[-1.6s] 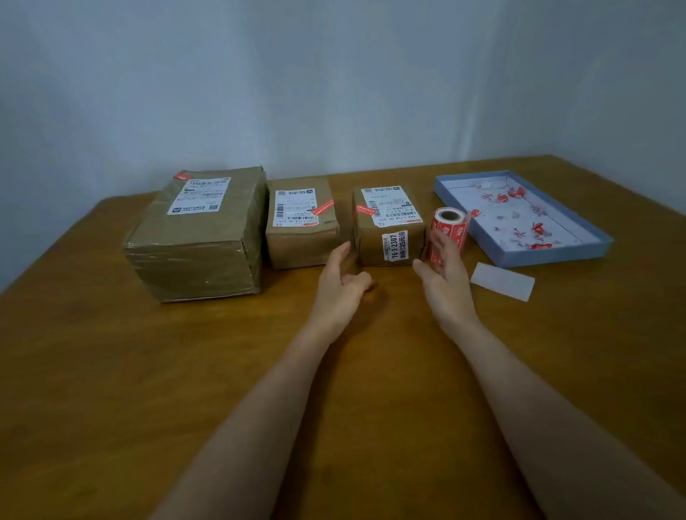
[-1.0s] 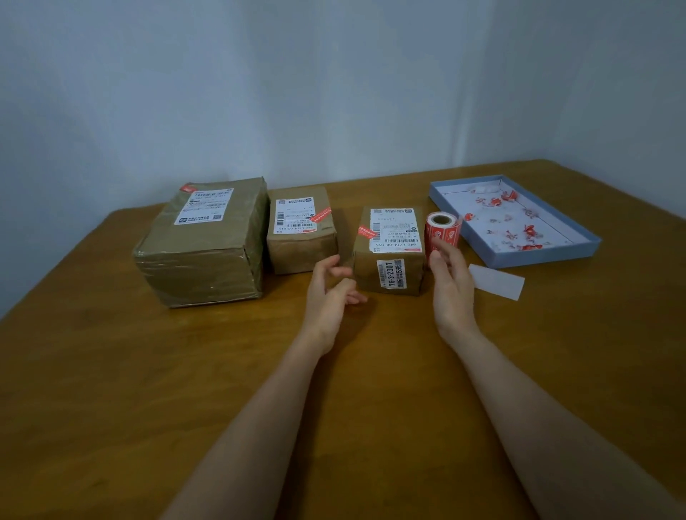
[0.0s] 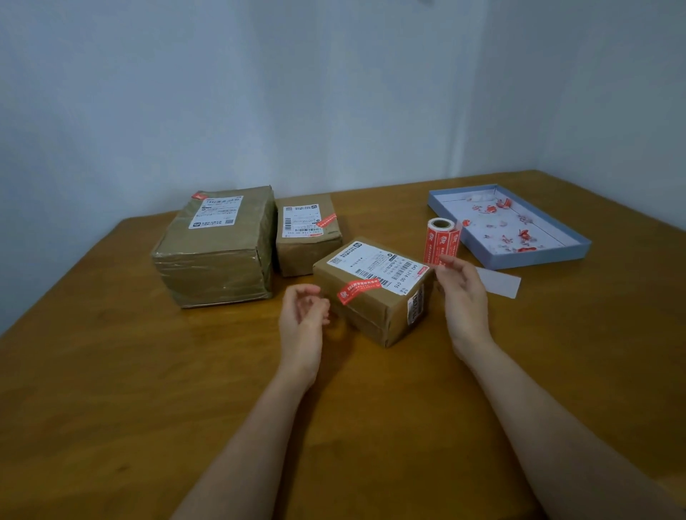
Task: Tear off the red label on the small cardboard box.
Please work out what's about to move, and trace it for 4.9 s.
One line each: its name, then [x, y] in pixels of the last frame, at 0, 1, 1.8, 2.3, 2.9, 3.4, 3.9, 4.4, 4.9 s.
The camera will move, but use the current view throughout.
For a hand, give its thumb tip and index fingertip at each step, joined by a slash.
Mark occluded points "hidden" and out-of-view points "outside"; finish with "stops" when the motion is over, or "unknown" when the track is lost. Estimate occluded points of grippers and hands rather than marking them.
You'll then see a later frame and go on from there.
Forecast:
small cardboard box: [374, 289] [364, 292] stops
red label strip: [358, 288] [378, 294] stops
left hand: [323, 300]/[323, 288] [345, 282]/[311, 253] [352, 291]/[322, 253] [351, 292]/[324, 253] [351, 291]/[324, 252] [350, 293]/[323, 252] [351, 292]/[323, 253] [370, 321]/[320, 253] [368, 318]/[320, 253]
right hand: [440, 265]/[440, 255] [418, 263]/[417, 251] [386, 263]/[379, 266] [384, 257]/[377, 267] [381, 263]/[379, 266] [391, 264]/[377, 266] [382, 267]/[380, 264] stops

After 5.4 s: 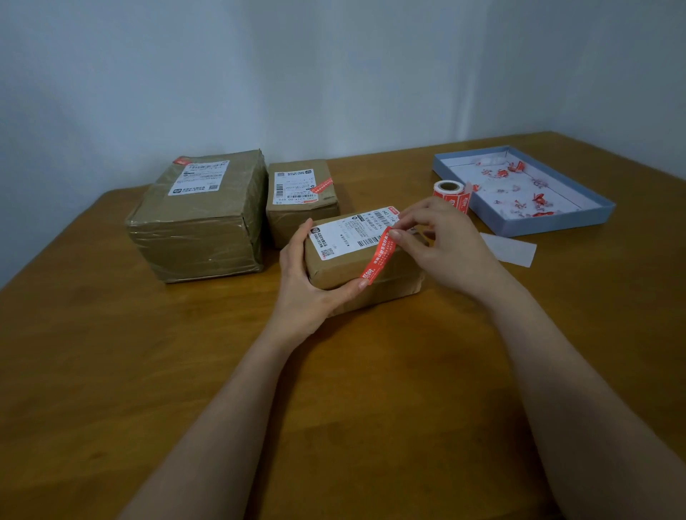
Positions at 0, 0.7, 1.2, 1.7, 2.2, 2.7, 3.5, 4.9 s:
red label strip: [381, 256] [383, 251] [379, 234] [379, 230] [385, 223] [386, 219] [404, 209] [396, 212]
red label strip: hidden hidden hidden hidden hidden [356, 301] [367, 300] [354, 286]
left hand: [365, 284]/[314, 219] [360, 294]/[304, 215] [352, 273]/[301, 217] [361, 264]/[306, 221] [356, 260]/[321, 228] [344, 246]/[334, 237] [337, 234]/[306, 206] [386, 211]/[372, 219]
right hand: [390, 229]/[388, 225] [402, 224]/[400, 225] [408, 209]/[403, 209] [411, 205]/[407, 204] [417, 199]/[415, 197] [418, 196]/[418, 194] [414, 200]/[409, 210] [414, 197]/[419, 210]

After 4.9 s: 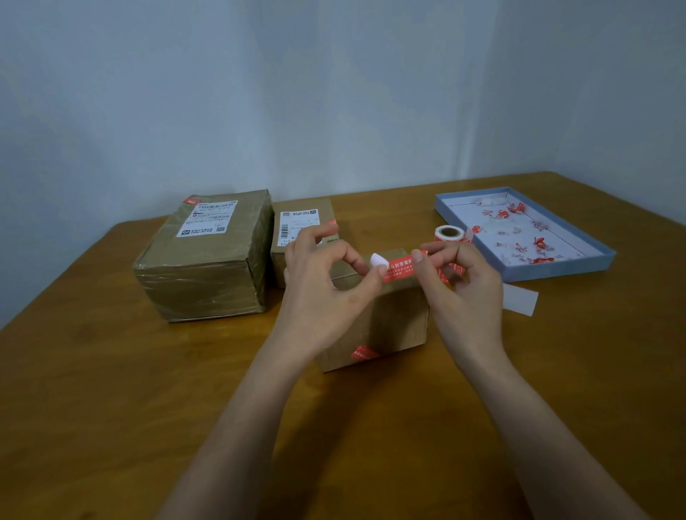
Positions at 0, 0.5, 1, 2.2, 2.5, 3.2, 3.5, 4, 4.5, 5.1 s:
small cardboard box: [374, 310] [374, 310] [374, 310] [374, 310] [374, 310] [374, 310] [374, 310] [374, 310] [356, 316] [349, 301]
red label strip: [397, 268] [396, 269] [372, 258] [351, 269] [354, 275] [355, 280] [355, 282] [356, 284] [357, 281] [356, 277]
red label strip: [364, 353] [364, 353] [364, 353] [364, 353] [364, 353] [364, 353] [364, 353] [364, 353] [346, 365] [335, 347]
left hand: [386, 268]/[373, 275] [372, 272]/[384, 264] [349, 266]/[352, 248] [325, 259]/[308, 235] [327, 268]/[309, 245] [332, 275]/[317, 252] [332, 279]/[317, 253] [333, 280]/[325, 255] [329, 271]/[310, 269] [326, 275]/[347, 273]
right hand: [414, 253]/[418, 267] [415, 252]/[419, 266] [400, 244]/[402, 259] [375, 253]/[385, 268] [374, 259]/[383, 271] [374, 264]/[382, 278] [373, 266]/[382, 278] [372, 270]/[384, 274] [373, 263]/[396, 253] [381, 258]/[390, 225]

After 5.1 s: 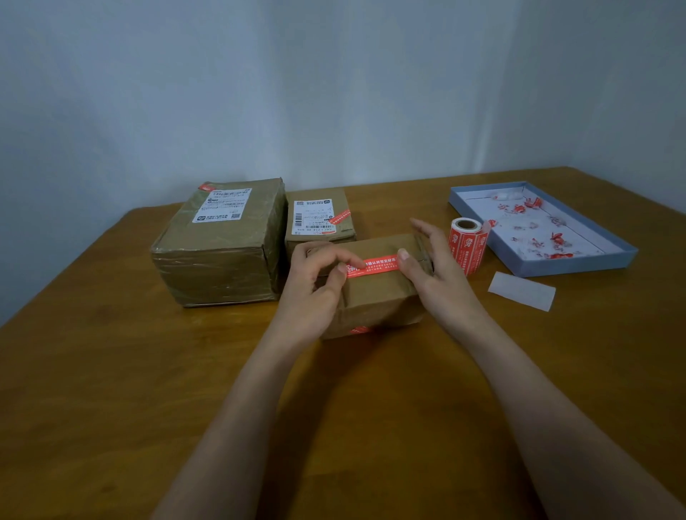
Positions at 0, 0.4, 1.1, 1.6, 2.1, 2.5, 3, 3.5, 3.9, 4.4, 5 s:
left hand: [343, 263]/[365, 261] [360, 255]/[358, 258] [368, 268]/[362, 260] [364, 265]/[352, 240] [357, 265]/[351, 239] [349, 268]/[349, 239] [343, 261]/[336, 238] [363, 259]/[336, 241] [352, 258]/[335, 241] [337, 257]/[335, 238] [335, 262]/[334, 237]
right hand: [399, 247]/[408, 215] [399, 246]/[387, 232] [373, 266]/[387, 232] [368, 264]/[388, 230] [382, 263]/[390, 226] [393, 266]/[392, 228] [391, 248]/[408, 217] [369, 258]/[409, 223] [377, 254]/[404, 226] [400, 245]/[402, 221] [408, 247]/[402, 224]

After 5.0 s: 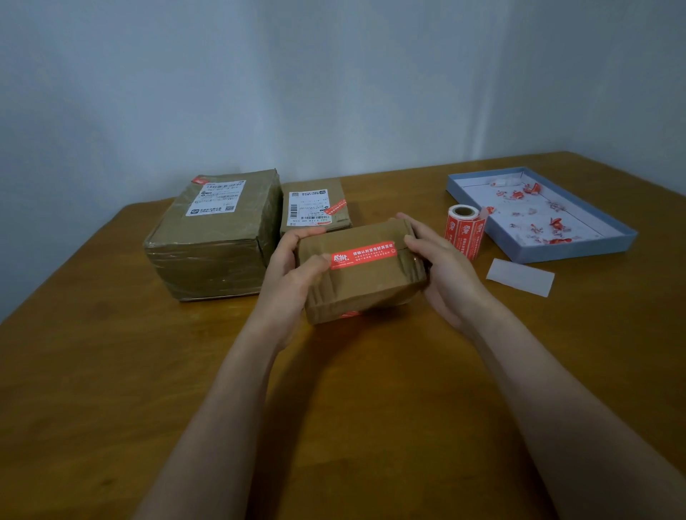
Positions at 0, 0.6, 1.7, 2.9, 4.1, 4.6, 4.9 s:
red label strip: [363, 255] [364, 257] [362, 258] [361, 259] [359, 257] [349, 232] hidden
red label strip: [349, 314] [349, 315] [348, 315] [346, 314] [347, 312] [355, 307] [370, 296]
left hand: [330, 252]/[328, 227] [346, 256]/[330, 230] [329, 263]/[328, 229] [329, 253]/[328, 227] [320, 243]/[325, 225] [333, 258]/[296, 220] [330, 255]/[300, 228]
right hand: [404, 235]/[398, 212] [374, 251]/[397, 210] [388, 255]/[392, 213] [388, 240]/[393, 209] [379, 246]/[398, 207] [414, 268]/[408, 244] [406, 262]/[409, 243]

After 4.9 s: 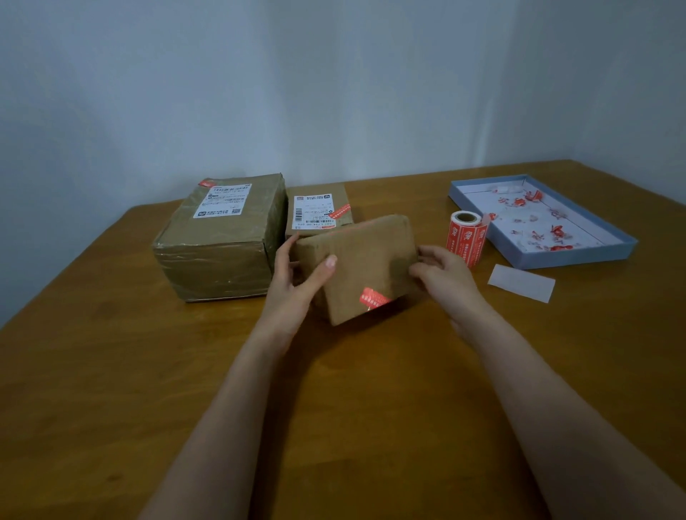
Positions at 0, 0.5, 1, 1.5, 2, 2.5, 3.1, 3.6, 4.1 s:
small cardboard box: [358, 269] [376, 291] stops
left hand: [335, 258]/[306, 231] [316, 248]/[316, 245] [361, 274]/[361, 273] [365, 276]/[366, 274] [349, 278]/[361, 263] [337, 279]/[352, 257] [336, 279]/[352, 258] [336, 279]/[351, 258] [340, 278]/[358, 263]
right hand: [409, 266]/[411, 247] [421, 237]/[418, 230] [385, 264]/[370, 263] [388, 269]/[368, 264] [377, 266]/[359, 267] [373, 263]/[356, 276] [352, 271]/[361, 274] [356, 271]/[370, 286] [366, 262]/[364, 273]

